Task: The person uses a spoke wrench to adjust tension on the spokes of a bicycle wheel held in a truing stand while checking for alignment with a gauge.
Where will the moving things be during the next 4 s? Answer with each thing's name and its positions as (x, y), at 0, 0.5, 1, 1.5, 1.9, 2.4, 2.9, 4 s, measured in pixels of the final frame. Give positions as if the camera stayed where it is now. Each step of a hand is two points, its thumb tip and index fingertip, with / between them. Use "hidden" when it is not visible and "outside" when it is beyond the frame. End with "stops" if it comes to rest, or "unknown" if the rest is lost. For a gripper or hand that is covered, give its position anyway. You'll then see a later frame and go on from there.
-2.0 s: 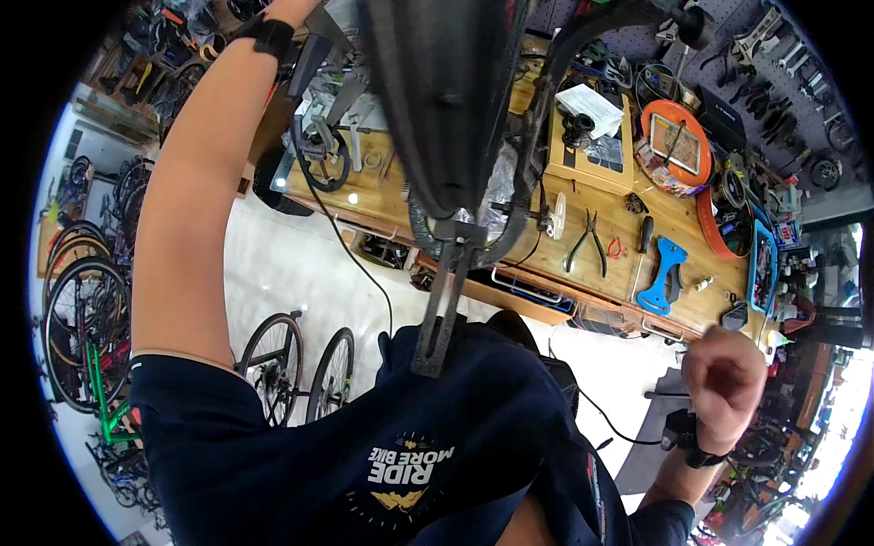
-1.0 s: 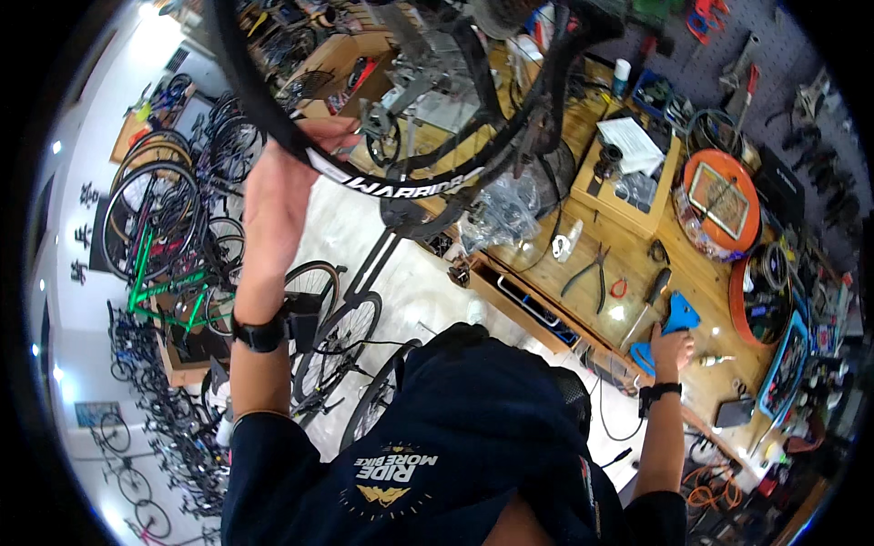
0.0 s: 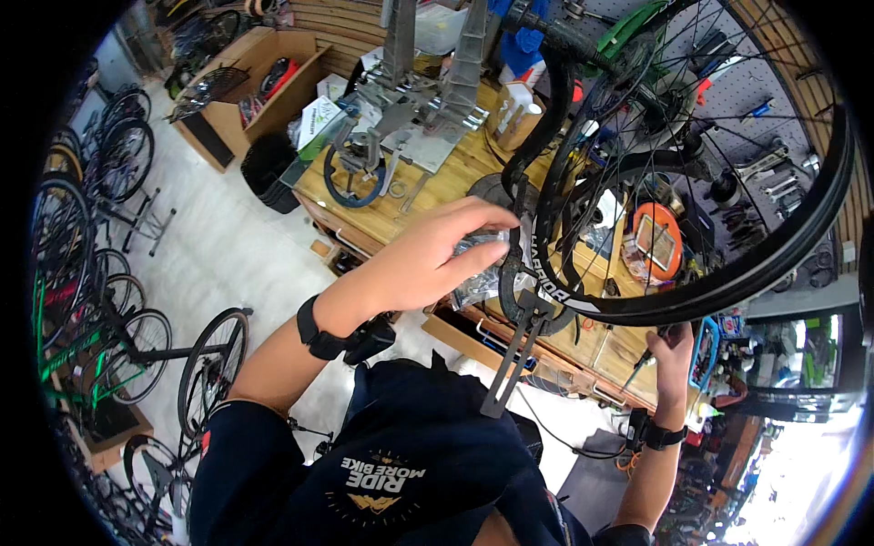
blue spoke tension meter: (655, 347) (621, 251) (561, 195) (580, 217) (574, 210) (571, 205) (586, 226) (574, 211)
black bicycle wheel: (669, 143) (688, 143) (638, 139) (540, 89) (558, 77) (568, 82) (568, 77) (576, 76)
left hand: (503, 255)/(515, 223) (531, 341)/(498, 238) (514, 343)/(489, 236) (492, 342)/(483, 234) (492, 344)/(478, 235) (505, 339)/(479, 233) (500, 337)/(475, 232) (498, 334)/(477, 232)
right hand: (652, 334)/(663, 309) (630, 291)/(647, 253) (614, 255)/(622, 214) (614, 245)/(626, 197) (621, 227)/(633, 184) (611, 237)/(620, 196) (604, 256)/(621, 226) (605, 237)/(624, 201)

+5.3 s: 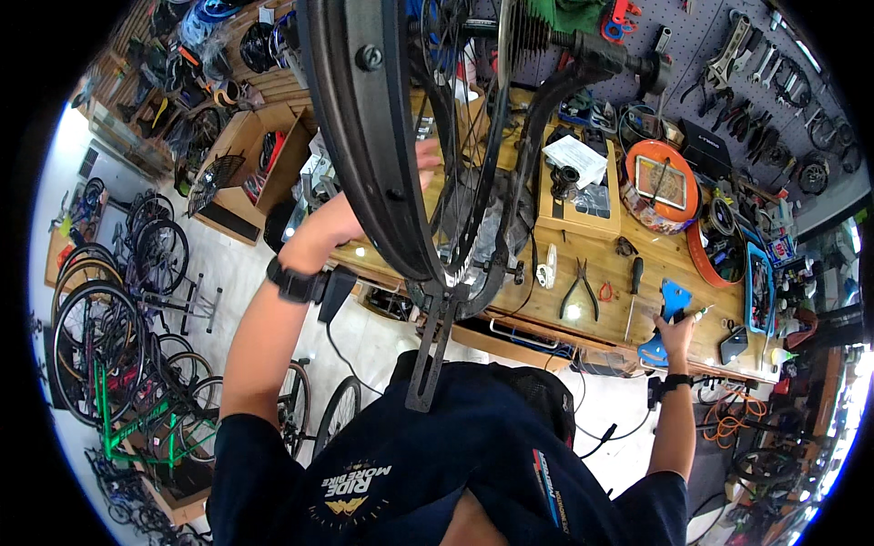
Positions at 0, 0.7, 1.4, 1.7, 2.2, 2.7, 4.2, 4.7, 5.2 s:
blue spoke tension meter: (666, 321) (664, 332) (663, 333) (672, 320) (584, 232) (514, 185) (527, 171) (502, 169) (494, 166)
black bicycle wheel: (417, 102) (509, 108) (452, 151) (411, 160) (454, 71) (430, 52) (436, 32) (432, 34) (425, 34)
left hand: (423, 182)/(431, 142) (463, 159)/(484, 161) outside (113, 184)/outside (408, 277)/(332, 58) (425, 274)/(401, 212) (408, 277)/(384, 219) (412, 279)/(391, 220) (395, 279)/(378, 229)
right hand: (658, 316)/(682, 313) (653, 329)/(675, 330) (650, 336)/(678, 339) (672, 317)/(669, 320) (595, 265)/(604, 215) (542, 220)/(535, 164) (544, 191)/(541, 157) (530, 178)/(514, 143) (525, 163)/(511, 118)

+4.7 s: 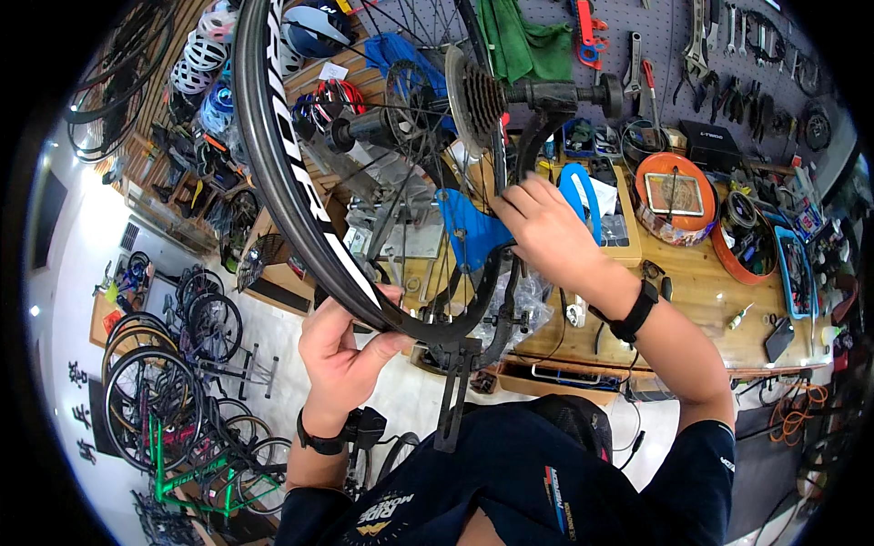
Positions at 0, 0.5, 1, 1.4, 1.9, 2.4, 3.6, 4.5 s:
blue spoke tension meter: (494, 228) (486, 227) (516, 220) (674, 291) (705, 329) (641, 268) (626, 286) (629, 296)
black bicycle wheel: (389, 136) (389, 133) (389, 152) (407, 208) (425, 205) (389, 232) (405, 207) (392, 222)
left hand: (414, 340)/(391, 295) (406, 341)/(385, 302) (412, 337)/(390, 298) (439, 343)/(426, 308) (430, 344)/(418, 290) (446, 341)/(412, 221) (438, 351)/(438, 277) (443, 345)/(407, 237)
right hand: (522, 230)/(500, 202) (515, 217)/(491, 181) (540, 221)/(532, 206) (667, 301)/(686, 274) (695, 328)/(718, 318) (641, 287)/(655, 231) (628, 305)/(641, 253) (632, 317)/(645, 264)

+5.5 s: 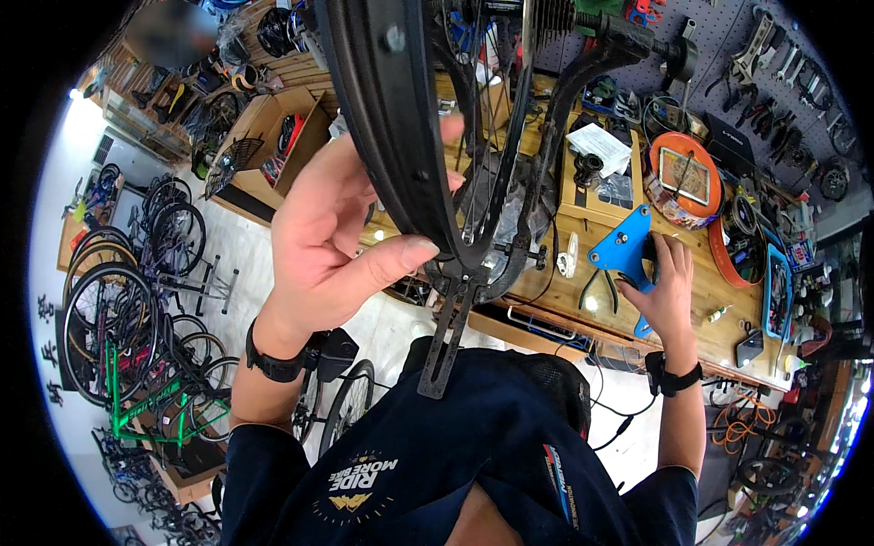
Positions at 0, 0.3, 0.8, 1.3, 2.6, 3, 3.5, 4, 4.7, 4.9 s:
blue spoke tension meter: (632, 259) (621, 225) (521, 162) (525, 149) (537, 142) (536, 159) (534, 159) (528, 160) (636, 249) (669, 276)
black bicycle wheel: (437, 96) (445, 70) (449, 28) (441, 29) (448, 26) (436, 25) (444, 15) (447, 19) (444, 27) (446, 31)
left hand: (434, 260)/(408, 107) (428, 259)/(404, 120) (426, 265)/(414, 169) (431, 264)/(428, 183) (434, 268)/(428, 204) (430, 271)/(428, 208) (436, 267)/(432, 220) (437, 268)/(438, 218) (397, 287)/(394, 175) (446, 303)/(448, 227)
right hand: (631, 283)/(657, 233) (624, 255)/(645, 198) (540, 194)/(543, 146) (550, 176)/(541, 120) (553, 172)/(556, 135) (551, 189)/(560, 145) (552, 187)/(551, 121) (549, 191)/(552, 116) (633, 273)/(677, 224) (657, 292)/(699, 256)

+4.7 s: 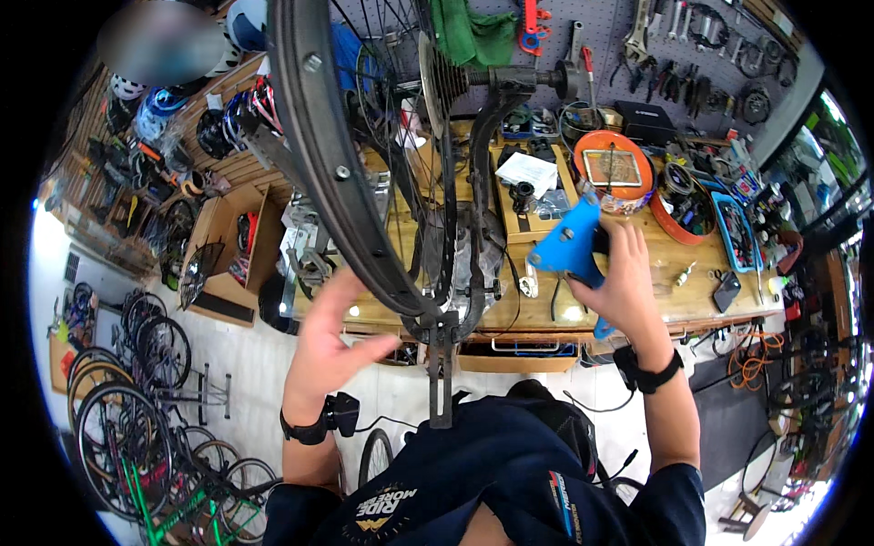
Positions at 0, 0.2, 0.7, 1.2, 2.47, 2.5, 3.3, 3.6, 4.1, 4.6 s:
blue spoke tension meter: (579, 254) (619, 265) (668, 253) (687, 254) (486, 208) (488, 207) (472, 220) (484, 204) stops
black bicycle wheel: (376, 130) (376, 125) (376, 138) (382, 129) (453, 99) (452, 100) (455, 92) stops
left hand: (393, 343)/(368, 258) (435, 347)/(419, 287) (436, 327)/(430, 298) (431, 348)/(417, 286) (454, 313)/(447, 286) stops
right hand: (583, 275)/(607, 221) (614, 282)/(640, 238) (662, 251)/(668, 229) (694, 237)/(670, 227) (511, 236)/(488, 193) (512, 235)/(490, 192) (502, 240)/(478, 201) (511, 229)/(491, 189) (515, 231)/(486, 186) (522, 225)/(494, 186)

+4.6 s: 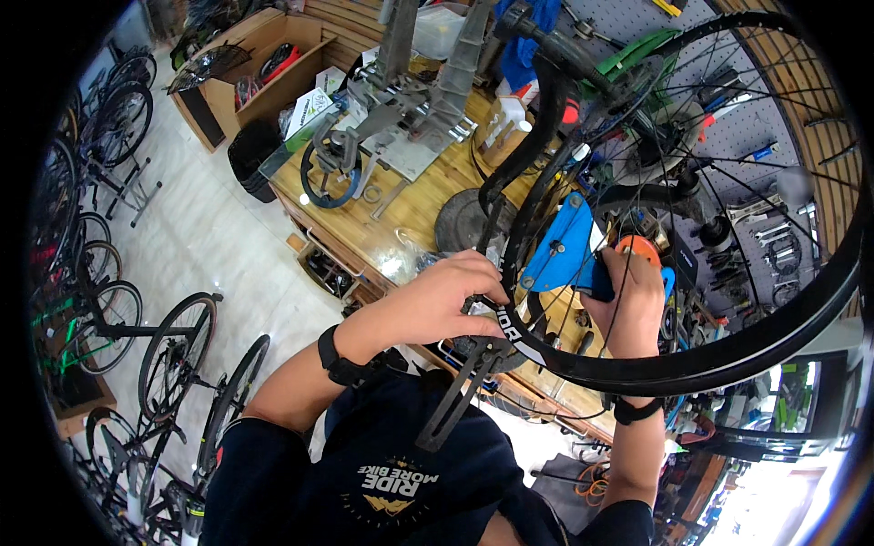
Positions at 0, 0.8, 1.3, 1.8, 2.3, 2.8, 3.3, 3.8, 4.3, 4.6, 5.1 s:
blue spoke tension meter: (579, 257) (605, 275) (593, 274) (593, 282) (602, 287) (605, 383) (588, 409) (589, 397) stops
black bicycle wheel: (669, 171) (671, 174) (570, 136) (550, 87) (545, 76) (525, 81) (554, 86) (584, 109) (588, 103) (592, 109) (575, 103)
left hand: (494, 333)/(501, 304) (495, 334)/(503, 305) (470, 308)/(483, 294) (463, 301)/(472, 294) (466, 307)/(478, 292) (477, 319)/(484, 299) (486, 267)/(481, 237) (556, 246)/(523, 235) (554, 234)/(526, 230) (561, 230)/(536, 231) (544, 232)/(516, 241)
right hand: (592, 296)/(607, 253) (602, 319)/(628, 280) (598, 301)/(633, 254) (607, 299)/(636, 261) (594, 315)/(627, 288) (597, 385)/(620, 379) (582, 406)/(598, 408) (582, 396)/(603, 397) stops

